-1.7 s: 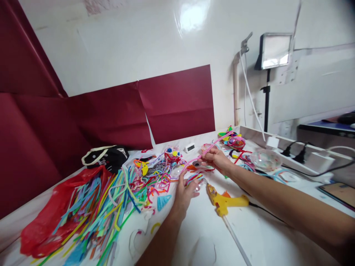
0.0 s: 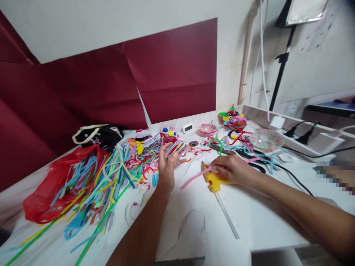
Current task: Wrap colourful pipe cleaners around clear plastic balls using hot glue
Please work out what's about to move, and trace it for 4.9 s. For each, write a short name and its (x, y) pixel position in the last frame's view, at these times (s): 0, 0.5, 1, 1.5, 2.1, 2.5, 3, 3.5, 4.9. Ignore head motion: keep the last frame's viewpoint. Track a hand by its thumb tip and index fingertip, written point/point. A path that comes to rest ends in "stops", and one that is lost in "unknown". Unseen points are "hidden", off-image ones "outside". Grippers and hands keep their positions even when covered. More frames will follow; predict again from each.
clear ball wrapped in colourful stripes: (176, 151) (176, 150) (175, 149) (182, 153) (181, 152) (180, 152) (184, 153) stops
pink pipe cleaner: (216, 167) (209, 182) (207, 197) (197, 207) stops
yellow hot glue gun: (215, 180) (215, 180) (215, 180) (213, 179) (215, 167) (231, 155) (228, 163) (226, 164) (225, 165)
left hand: (177, 152)/(171, 144) (177, 152)/(171, 144) (176, 151)/(170, 143) (185, 155)/(177, 144) (183, 153)/(177, 146) (184, 154)/(177, 146) (187, 156)/(180, 147) (190, 158)/(181, 146) (191, 158)/(181, 147)
right hand: (214, 168)/(210, 170) (212, 184)/(211, 188) (201, 195)/(194, 188) (225, 186)/(214, 177) (226, 174)/(218, 165) (230, 166)/(228, 165) (229, 175)/(220, 170) (228, 178)/(218, 172) (229, 177)/(228, 181)

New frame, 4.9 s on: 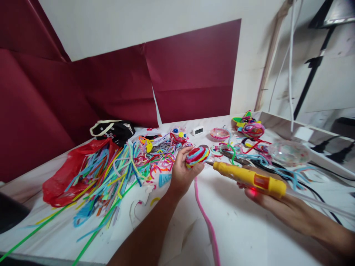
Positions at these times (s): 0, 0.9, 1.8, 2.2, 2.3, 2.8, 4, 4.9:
yellow hot glue gun: (250, 178) (251, 176) (252, 176) (252, 172) (252, 172) (252, 170) (251, 177) (252, 177)
right hand: (247, 190)/(245, 195) (246, 186)/(240, 191) (246, 187)/(241, 192) (248, 186)/(240, 176) (247, 185)/(240, 178) (248, 182)/(240, 181) (244, 189)/(236, 191) (250, 187)/(243, 196)

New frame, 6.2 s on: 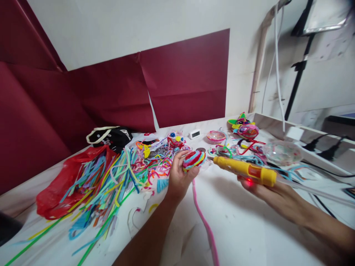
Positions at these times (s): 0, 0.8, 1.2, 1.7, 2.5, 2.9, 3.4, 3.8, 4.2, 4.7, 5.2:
clear ball wrapped in colourful stripes: (194, 160) (192, 159) (184, 155) (177, 154) (173, 152) (187, 159) (191, 160) (192, 160) stops
pink pipe cleaner: (204, 220) (204, 220) (204, 220) (205, 230) (214, 213) (200, 170) (207, 166) (209, 166) (209, 166) (209, 165) (213, 162)
yellow hot glue gun: (246, 170) (234, 169) (227, 191) (232, 193) stops
left hand: (198, 166)/(188, 152) (194, 164)/(185, 152) (187, 159)/(179, 150) (180, 157)/(173, 149) (176, 154)/(169, 149) (190, 161)/(183, 151) (195, 165)/(186, 152) (197, 166)/(187, 153) (198, 167)/(187, 153) stops
right hand: (242, 181)/(238, 184) (235, 179)/(236, 181) (238, 198)/(228, 189) (195, 183)/(200, 183) (201, 167)/(206, 167) (213, 165)/(214, 168) (217, 162)/(218, 165) (216, 164)/(218, 166) (216, 163)/(218, 165) (212, 163)/(216, 165) (211, 163)/(216, 165)

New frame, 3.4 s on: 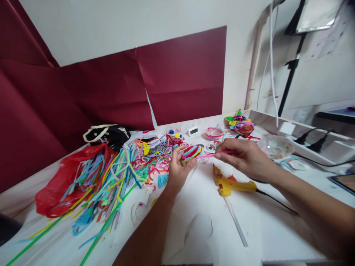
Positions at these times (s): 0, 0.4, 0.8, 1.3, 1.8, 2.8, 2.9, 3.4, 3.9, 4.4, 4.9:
clear ball wrapped in colourful stripes: (191, 154) (192, 155) (193, 155) (193, 156) (194, 156) (194, 158) (194, 158) (192, 157) (193, 158) (195, 158) (198, 159)
pink pipe cleaner: (210, 156) (211, 156) (211, 156) (211, 156) (213, 154) (212, 154) (212, 154) (209, 155) (211, 157) (213, 158) (219, 159)
left hand: (196, 159)/(186, 148) (198, 160)/(187, 148) (199, 160)/(187, 148) (199, 160)/(188, 148) (200, 161)/(190, 149) (201, 163)/(192, 151) (201, 162)/(192, 151) (196, 161)/(189, 150) (196, 163)/(191, 150) (199, 165)/(193, 151) (200, 167)/(194, 151)
right hand: (217, 155)/(217, 158) (216, 157)/(217, 159) (216, 156)/(218, 159) (212, 157)/(216, 159) (210, 157)/(215, 159) (211, 159)/(215, 160) (210, 159)/(214, 161) (203, 160)/(212, 163) (207, 161)/(214, 164) (207, 162)/(215, 163) (211, 164)/(216, 164)

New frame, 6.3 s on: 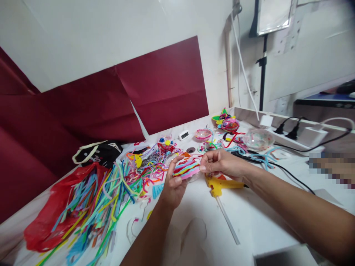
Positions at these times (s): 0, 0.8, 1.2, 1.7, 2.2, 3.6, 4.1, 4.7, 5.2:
clear ball wrapped in colourful stripes: (187, 168) (184, 168) (184, 168) (186, 166) (186, 161) stops
pink pipe cleaner: (198, 170) (195, 169) (195, 168) (196, 166) (195, 161) stops
left hand: (181, 177)/(182, 158) (180, 179)/(177, 155) (183, 181)/(176, 153) (182, 177)/(175, 153) (179, 168)/(176, 160) (176, 165)/(177, 157) stops
right hand: (199, 174)/(204, 169) (196, 169)/(204, 179) (197, 170)/(204, 174) (198, 164)/(193, 163) (196, 161)/(191, 161) (194, 164)/(190, 161) (194, 164)/(192, 160) stops

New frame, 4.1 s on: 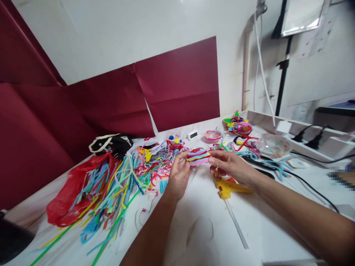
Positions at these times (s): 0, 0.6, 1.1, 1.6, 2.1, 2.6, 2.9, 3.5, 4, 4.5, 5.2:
left hand: (190, 162)/(188, 155) (188, 160)/(188, 153) (189, 161)/(187, 155) (198, 165)/(188, 155) (199, 165)/(187, 155) (196, 164)/(185, 154) (194, 163)/(185, 154) (193, 164)/(186, 154) (193, 164)/(188, 153) stops
right hand: (207, 162)/(203, 158) (205, 162)/(204, 158) (206, 163)/(205, 158) (204, 164)/(204, 159) (204, 168)/(203, 155) (206, 165)/(203, 157) (207, 163)/(204, 159) (208, 162)/(205, 161) (208, 163)/(207, 162) (208, 164)/(208, 162) (208, 167)/(212, 165)

